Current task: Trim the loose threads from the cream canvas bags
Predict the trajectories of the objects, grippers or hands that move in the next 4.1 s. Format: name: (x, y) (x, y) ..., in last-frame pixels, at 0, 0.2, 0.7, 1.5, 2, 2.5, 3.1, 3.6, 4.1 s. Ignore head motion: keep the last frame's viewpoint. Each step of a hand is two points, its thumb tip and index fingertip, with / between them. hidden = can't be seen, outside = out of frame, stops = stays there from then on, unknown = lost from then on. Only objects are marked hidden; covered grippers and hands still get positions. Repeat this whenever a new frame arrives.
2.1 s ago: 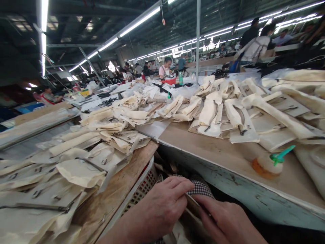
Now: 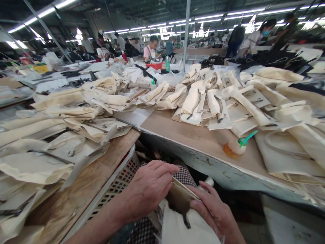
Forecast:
cream canvas bag: (182, 217) (182, 212) (177, 205) (176, 212) (169, 216) (164, 202) (161, 203) (161, 208) (159, 204)
left hand: (171, 181)/(172, 188) (172, 181)/(172, 188) (173, 184)/(168, 188) (174, 183)/(170, 188) (174, 184)/(170, 190) (160, 177)/(162, 183) (160, 178)/(158, 184) (159, 182)/(150, 182) (158, 188)/(160, 171)
right hand: (193, 204)/(187, 190) (194, 202)/(189, 188) (191, 201)/(185, 188) (190, 208)/(180, 195) (173, 189)/(172, 204) (177, 193)/(164, 184) (175, 195)/(162, 182) (175, 201)/(161, 186) (160, 182)/(153, 170)

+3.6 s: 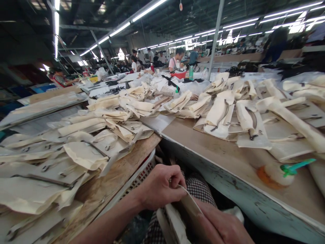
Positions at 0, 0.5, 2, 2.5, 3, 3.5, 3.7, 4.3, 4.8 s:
cream canvas bag: (183, 220) (181, 215) (186, 214) (188, 214) (187, 211) (185, 212) (185, 213) (186, 214) (187, 215)
left hand: (182, 192)/(174, 190) (180, 198)/(184, 181) (186, 187)/(192, 190) (185, 186)/(188, 192) (182, 185)/(179, 189) (179, 189)/(182, 184) (176, 186)/(182, 187) (177, 188)/(181, 189) (179, 188)/(180, 188)
right hand: (198, 217)/(183, 196) (183, 192)/(175, 178) (193, 191)/(186, 190) (194, 188)/(187, 190) (191, 185)/(188, 195) (192, 186)/(185, 191) (192, 188)/(183, 188) (185, 188)/(184, 192) (184, 185)/(185, 192)

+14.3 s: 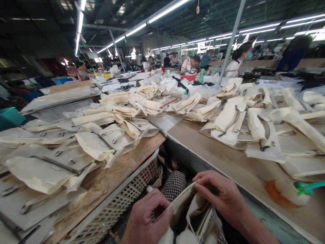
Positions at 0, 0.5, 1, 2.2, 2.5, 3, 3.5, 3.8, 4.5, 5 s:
cream canvas bag: (191, 218) (193, 224) (199, 223) (200, 216) (199, 220) (193, 228) outside (194, 242) outside (198, 232)
left hand: (169, 207)/(168, 219) (184, 199)/(177, 211) (194, 191)/(193, 198) (191, 189)/(189, 199) (196, 185)/(193, 190) (178, 187)/(175, 199) (184, 204)/(206, 210) (200, 209)/(204, 210) (209, 208)/(208, 214) (207, 198)/(207, 206)
right hand: (198, 186)/(199, 190) (198, 188)/(199, 193) (202, 193)/(202, 197) (203, 188)/(207, 196) (204, 180)/(210, 182) outside outside outside/(216, 213) outside/(211, 207) (219, 237)/(213, 212)

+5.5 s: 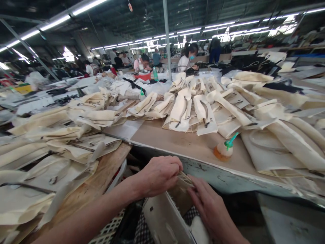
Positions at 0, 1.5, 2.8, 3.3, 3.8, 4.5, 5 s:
cream canvas bag: (174, 213) (168, 193) (166, 194) (165, 193) (163, 197) (167, 201) (169, 201)
left hand: (174, 177)/(176, 180) (161, 175)/(160, 176) (167, 162)/(166, 165) (164, 163)/(163, 167) (161, 166)/(160, 171) (167, 168)/(166, 172) (170, 169)/(168, 173)
right hand: (192, 191)/(186, 179) (173, 176)/(171, 183) (175, 170)/(176, 178) (172, 170)/(173, 179) (174, 173)/(173, 184) (178, 175)/(179, 188) (178, 177)/(174, 182)

